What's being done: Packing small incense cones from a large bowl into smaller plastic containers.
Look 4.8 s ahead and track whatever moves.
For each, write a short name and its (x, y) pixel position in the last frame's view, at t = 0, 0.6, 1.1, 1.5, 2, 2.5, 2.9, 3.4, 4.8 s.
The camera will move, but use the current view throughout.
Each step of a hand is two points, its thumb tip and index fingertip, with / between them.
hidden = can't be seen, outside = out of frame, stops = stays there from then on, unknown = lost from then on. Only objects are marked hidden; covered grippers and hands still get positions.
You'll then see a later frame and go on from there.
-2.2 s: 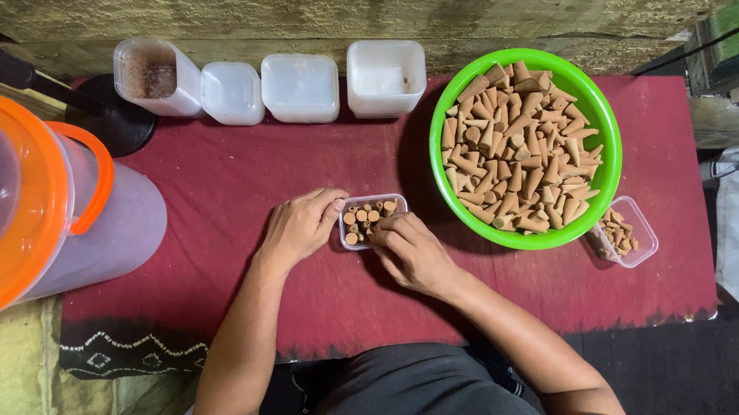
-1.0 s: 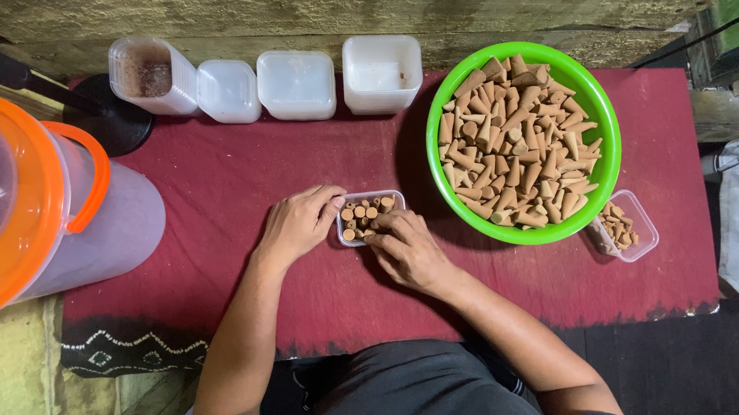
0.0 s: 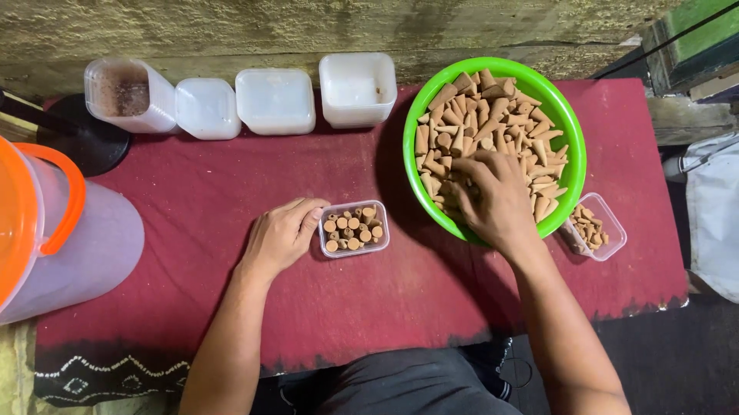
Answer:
slim tan incense cone: hidden (423, 199) (416, 219) (420, 220) (425, 221) (425, 221) (408, 220) hidden hidden
small tan incense cone: hidden hidden hidden hidden hidden hidden (339, 191) (321, 194) (339, 233)
left hand: (317, 210)/(327, 208) (322, 213)/(329, 199) (363, 218)/(364, 210) (369, 224)/(363, 222) (368, 227)/(364, 226) (371, 224)/(373, 218) (330, 190)/(344, 172) (314, 189)/(327, 183) (336, 243)/(339, 229)
right hand: (455, 185)/(453, 162) (431, 202)/(429, 188) (423, 228)/(422, 213) (427, 229)/(426, 213) (429, 231)/(427, 216) (430, 231)/(430, 216) (414, 227)/(412, 213) (375, 216)/(377, 216) (386, 216)/(385, 214)

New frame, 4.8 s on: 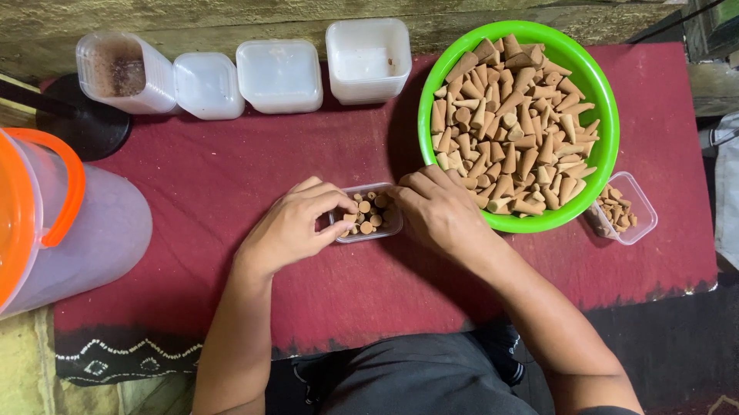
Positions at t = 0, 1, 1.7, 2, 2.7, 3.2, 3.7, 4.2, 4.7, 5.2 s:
left hand: (347, 229)/(350, 214) (345, 211)/(333, 215) (324, 176)/(325, 180) (336, 184)/(335, 189) (334, 215)/(348, 189) (332, 213)/(349, 191) (332, 213)/(348, 192) (338, 212)/(352, 194) (343, 213)/(351, 197) (339, 212)/(347, 199)
right hand: (399, 200)/(398, 198) (498, 175)/(495, 168) (471, 160)/(471, 146) (465, 182)/(457, 160) (351, 220)/(352, 214) (344, 217)/(348, 216) (344, 217)/(347, 218) (366, 209)/(365, 211) (368, 211)/(355, 202) (359, 212)/(350, 199)

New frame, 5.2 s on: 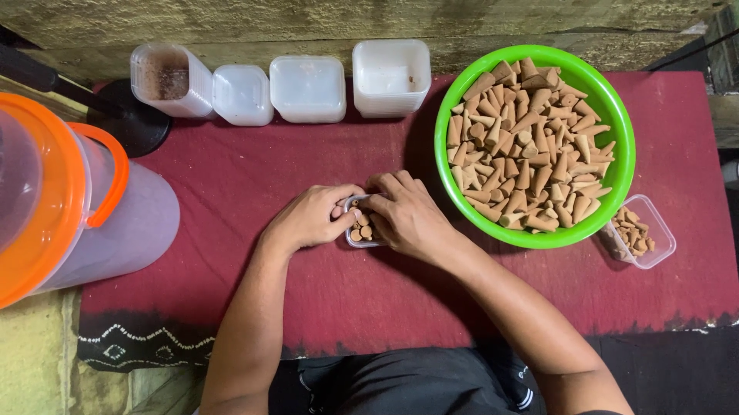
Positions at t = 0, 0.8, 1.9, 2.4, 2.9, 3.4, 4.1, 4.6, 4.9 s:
left hand: (354, 217)/(362, 205) (348, 218)/(356, 205) (355, 225)/(362, 222) (352, 227)/(363, 222) (351, 228)/(361, 222) (351, 228)/(361, 222) (351, 228)/(339, 233) (349, 226)/(355, 224) (354, 219)/(353, 198)
right hand: (373, 218)/(365, 205) (372, 223)/(374, 213) (536, 156)/(528, 148) (489, 140)/(496, 127) (369, 199)/(364, 189) (369, 205)/(370, 205) (366, 211)/(369, 214) (377, 206)/(379, 209) (384, 235)/(375, 226)

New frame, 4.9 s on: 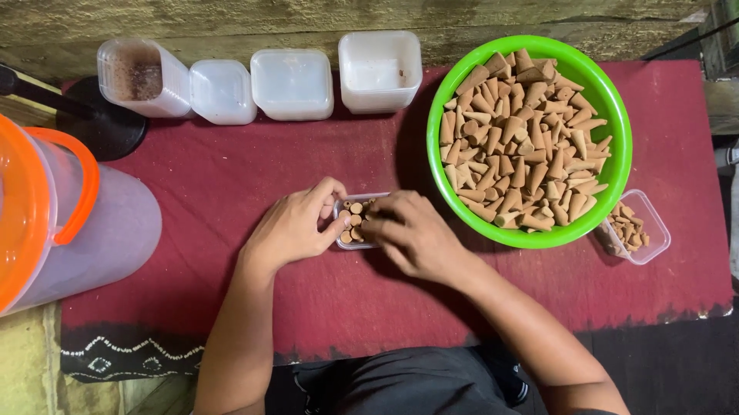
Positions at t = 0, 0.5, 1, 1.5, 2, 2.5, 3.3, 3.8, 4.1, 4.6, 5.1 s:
small clear plastic container of upright cones: (365, 221) (366, 223) (368, 221) (371, 222) (377, 222) stops
left hand: (344, 224)/(342, 202) (354, 232)/(360, 198) (359, 235)/(356, 205) (351, 213)/(359, 190) (371, 234)/(368, 233) (368, 229)/(371, 229) (371, 230)/(374, 223) (372, 234)/(383, 218) (374, 232)/(384, 224) (368, 233)/(384, 223) (366, 234)/(382, 224)
right hand: (375, 239)/(366, 230) (381, 250)/(368, 229) (395, 243)/(386, 216) (409, 223)/(398, 202) (404, 225)/(391, 210) (400, 228)/(388, 215) (402, 229)/(389, 218) (407, 229)/(397, 209) (476, 243)/(461, 229) (459, 182)/(456, 164) (458, 195)/(462, 193)

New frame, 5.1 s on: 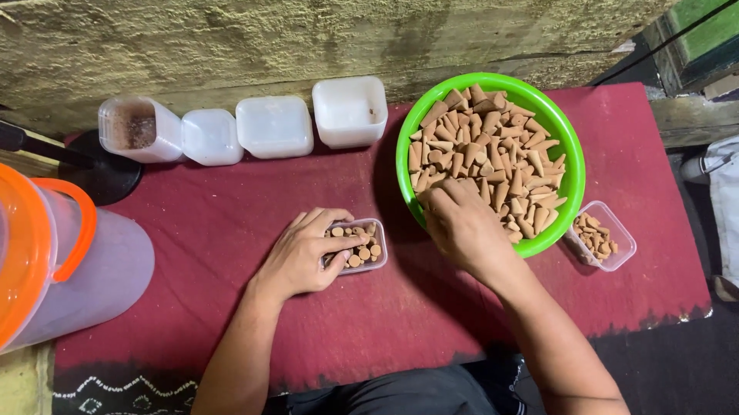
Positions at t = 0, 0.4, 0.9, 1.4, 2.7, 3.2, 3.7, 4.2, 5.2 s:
left hand: (345, 255)/(359, 245) (350, 256)/(363, 244) (352, 252)/(360, 241) (351, 252)/(359, 243) (349, 250)/(359, 240) (347, 249)/(356, 242) (347, 249)/(356, 242) (348, 250)/(358, 239) (336, 234)/(344, 223)
right hand: (427, 214)/(429, 211) (431, 213)/(433, 208) (381, 246)/(373, 234) (368, 230)/(367, 221) (434, 225)/(428, 215) (448, 164)/(449, 153) (422, 214)/(412, 206) (373, 237)/(373, 229) (386, 250)/(373, 236)

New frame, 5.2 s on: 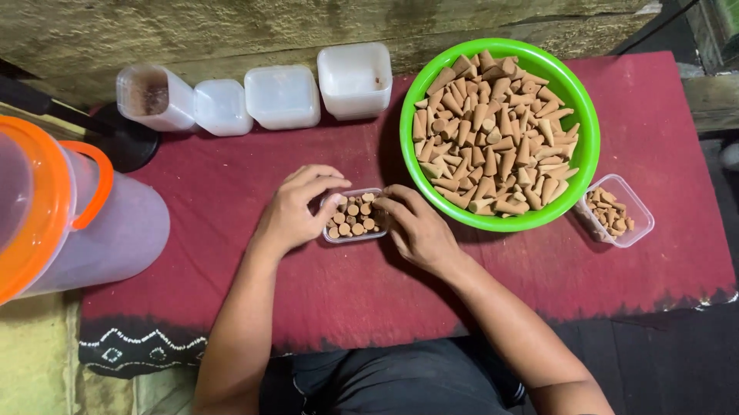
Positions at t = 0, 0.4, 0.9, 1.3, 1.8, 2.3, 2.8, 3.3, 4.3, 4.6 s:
left hand: (337, 198)/(345, 188) (347, 264)/(334, 200) (346, 250)/(344, 207) (346, 250)/(343, 212) (356, 255)/(355, 214) (343, 240)/(356, 215) (336, 249)/(344, 230) (437, 181)/(445, 167) (347, 209)/(339, 188) (331, 203)/(331, 189)
right hand: (386, 216)/(373, 201) (383, 234)/(367, 212) (383, 239)/(371, 204) (383, 237)/(369, 206) (376, 247)/(363, 214) (374, 234)/(361, 209) (409, 256)/(399, 237) (512, 179)/(507, 169) (360, 216)/(348, 205) (367, 209)/(358, 189)

